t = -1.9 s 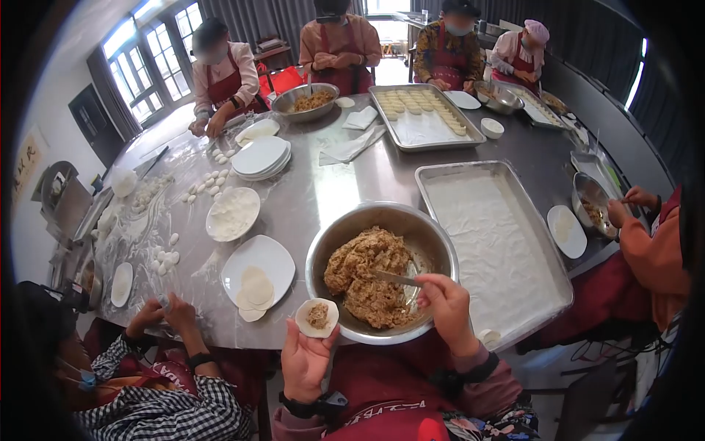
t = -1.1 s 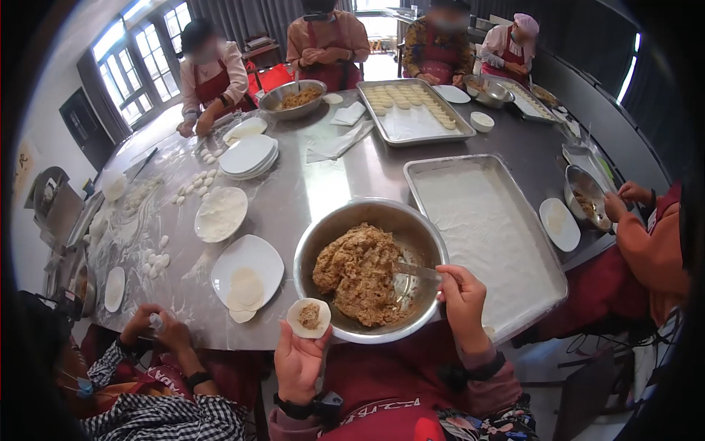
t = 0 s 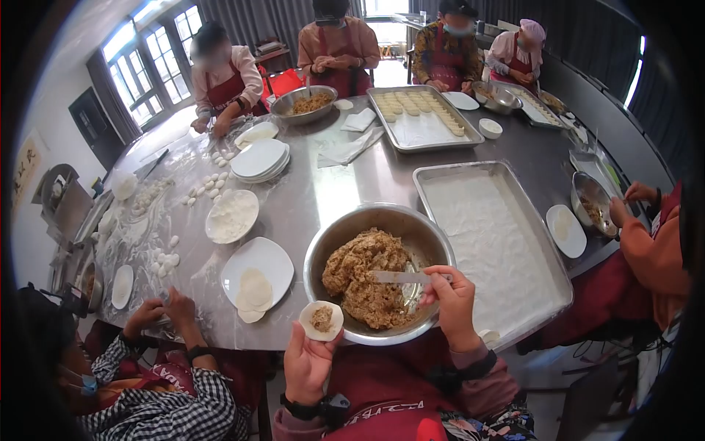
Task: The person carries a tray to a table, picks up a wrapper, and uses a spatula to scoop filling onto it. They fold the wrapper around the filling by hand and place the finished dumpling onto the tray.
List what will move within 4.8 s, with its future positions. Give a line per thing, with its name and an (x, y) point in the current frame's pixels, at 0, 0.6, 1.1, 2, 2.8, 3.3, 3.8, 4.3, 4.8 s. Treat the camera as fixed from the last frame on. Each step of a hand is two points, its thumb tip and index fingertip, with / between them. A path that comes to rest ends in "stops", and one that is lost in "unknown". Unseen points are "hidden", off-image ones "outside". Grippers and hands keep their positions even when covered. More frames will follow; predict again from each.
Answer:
flat metal spatula: (403, 277) (372, 319) (373, 321) (408, 312) hidden hidden hidden (395, 326) (395, 326)
round dumpling wrapper: (321, 320) (343, 309) (335, 311) (326, 319) (381, 342) (383, 346) (373, 342) stops
left hand: (290, 324)/(314, 310) (299, 308)/(336, 292) (294, 311)/(329, 293) (293, 318)/(317, 302) (343, 329)/(378, 320) (398, 360)/(397, 328) (376, 354)/(373, 325) (383, 353)/(379, 325) (381, 350)/(380, 327)
right hand: (433, 276)/(426, 274) (404, 352)/(395, 342) (400, 358)/(391, 349) (432, 327)/(428, 319) (402, 358)/(397, 351) (392, 343)/(398, 336) (394, 345)/(393, 334) (392, 346)/(400, 338) (396, 345)/(399, 339)

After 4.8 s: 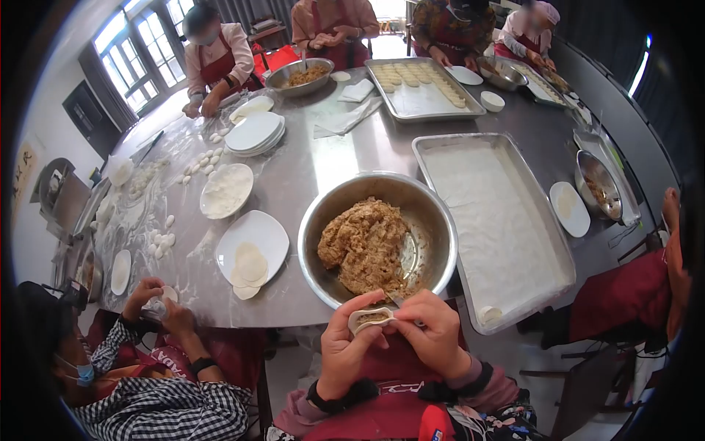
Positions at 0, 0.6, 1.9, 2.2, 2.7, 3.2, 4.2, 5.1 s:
left hand: (378, 327)/(376, 301) (369, 322)/(370, 300) (371, 327)/(367, 296) (373, 333)/(379, 308) (369, 326)/(362, 295) (376, 330)/(377, 304) (366, 323)/(363, 295) (377, 335)/(362, 297)
right hand: (394, 321)/(397, 315) (387, 323)/(390, 315) (386, 325)/(389, 317) (381, 327)/(386, 319) (385, 325)/(387, 319) (384, 320)/(389, 313) (374, 320)/(375, 312) (375, 317)/(377, 312)

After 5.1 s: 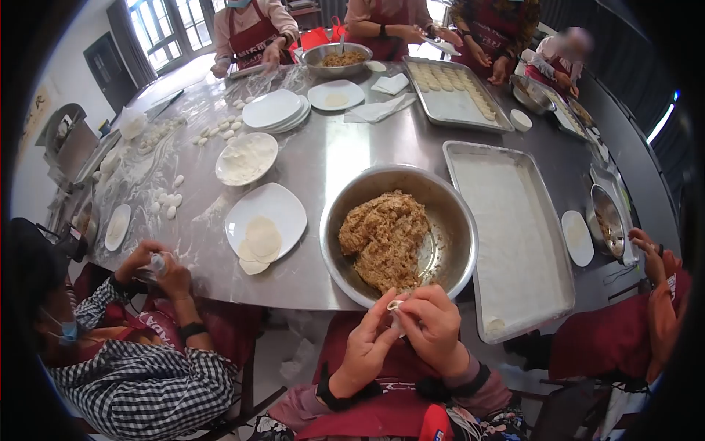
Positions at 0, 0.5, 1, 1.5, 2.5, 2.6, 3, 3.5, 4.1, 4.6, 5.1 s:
round dumpling wrapper: (397, 313) (397, 317) (402, 320) (406, 327) (407, 332) (419, 328) (409, 330) (395, 333) hidden hidden (400, 323)
left hand: (396, 329)/(387, 289) (393, 324)/(388, 287) (395, 327)/(392, 295) (403, 330)/(403, 310) (387, 333)/(412, 307) (383, 334)/(415, 307) (372, 323)/(413, 305) (377, 320)/(414, 304) (375, 311)/(415, 312) (368, 313)/(412, 312) (349, 303)/(410, 297)
right hand: (400, 311)/(404, 306) (396, 314)/(401, 297) (396, 326)/(391, 298) (403, 325)/(398, 315) (417, 330)/(416, 310) (419, 328)/(418, 303) (421, 332)/(420, 308) (404, 330)/(401, 317) (391, 337)/(387, 330) (385, 341)/(381, 334) (396, 329)/(392, 313)

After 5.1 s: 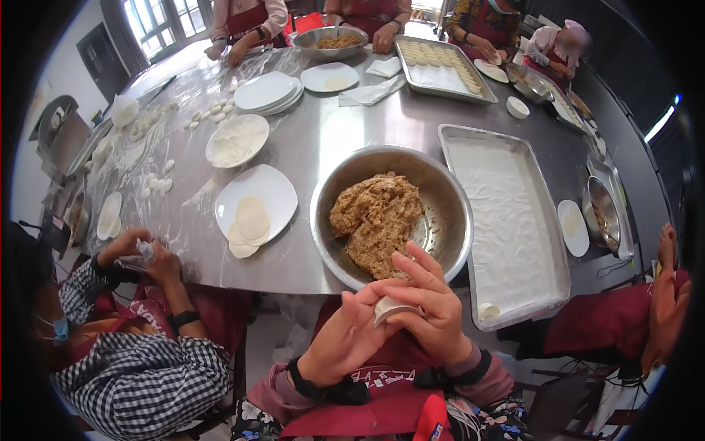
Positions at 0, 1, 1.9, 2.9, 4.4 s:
round dumpling wrapper: (393, 309) (522, 260) (489, 297) stops
left hand: (340, 287)/(404, 282) (360, 262)/(403, 247) (297, 269)/(322, 257) (274, 271)/(291, 258) (241, 225)/(234, 213)
right hand: (389, 314)/(385, 298) (514, 267)/(516, 251) (488, 296)/(487, 289) (499, 312)/(500, 314) (448, 272)/(440, 253)

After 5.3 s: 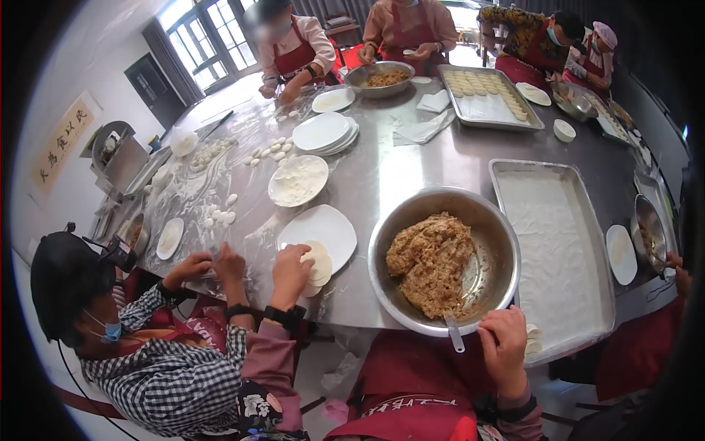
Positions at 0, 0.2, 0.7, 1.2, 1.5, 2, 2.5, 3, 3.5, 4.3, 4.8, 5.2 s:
flat metal spatula: (453, 330) (453, 330) (453, 330) (453, 330) (455, 332) (460, 317) (479, 285) (460, 293) (462, 289) (465, 292) (463, 280) (470, 270)
round dumpling wrapper: (316, 265) (316, 267) (315, 268) (345, 276) (337, 285) (341, 300) (340, 303) (345, 306) (349, 308) (347, 307) (346, 307) (356, 295)
left hand: (312, 263)/(309, 251) (317, 283)/(313, 269) (308, 262)/(307, 258) (315, 279)/(334, 267) (322, 286)/(324, 272) (332, 300)/(338, 288) (326, 303)/(335, 292) (327, 306)/(341, 295) (331, 308)/(344, 298) unknown
right hand: (482, 331)/(486, 328) (479, 332)/(483, 330) (484, 331)/(487, 330) (482, 335)/(486, 331) (455, 344)/(459, 323) (465, 316)/(464, 311) (498, 285)/(495, 281) (490, 287)/(489, 288) (487, 294)/(483, 293) (484, 297)/(482, 297) (483, 286)/(480, 284) (503, 277)/(495, 272)

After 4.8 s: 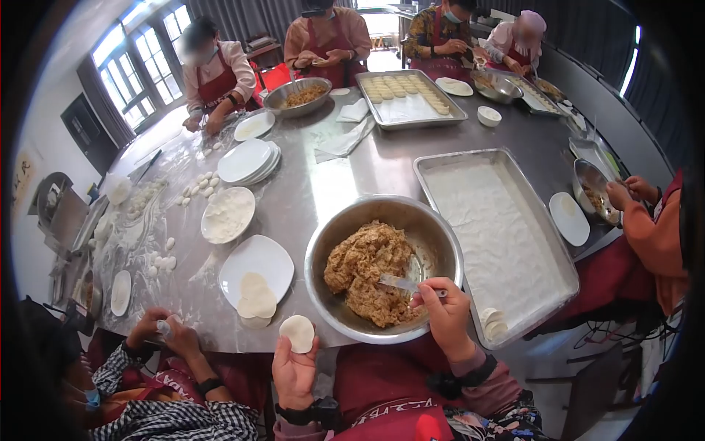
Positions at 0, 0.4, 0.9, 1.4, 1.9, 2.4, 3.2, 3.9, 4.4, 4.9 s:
flat metal spatula: (404, 284) (410, 273) (374, 324) (419, 316) (408, 270) (411, 285) (356, 340) (363, 332) (399, 305) (401, 309)
round dumpling wrapper: (296, 333) (300, 321) (350, 303) (300, 301) (301, 316) (312, 317) (331, 320) (326, 325) (331, 327) (368, 339)
left hand: (280, 337)/(290, 322) (275, 326)/(290, 308) (305, 303)/(345, 285) (268, 308)/(289, 289) (273, 323)/(289, 304) unknown
right hand: (425, 287)/(421, 285) (443, 274)/(434, 270) (402, 357)/(390, 346) (433, 320)/(427, 310) (434, 280)/(429, 272) (437, 290)/(429, 285) (393, 372)/(377, 364) (412, 332)/(403, 330) (415, 322)/(407, 314) (390, 352)/(383, 348)

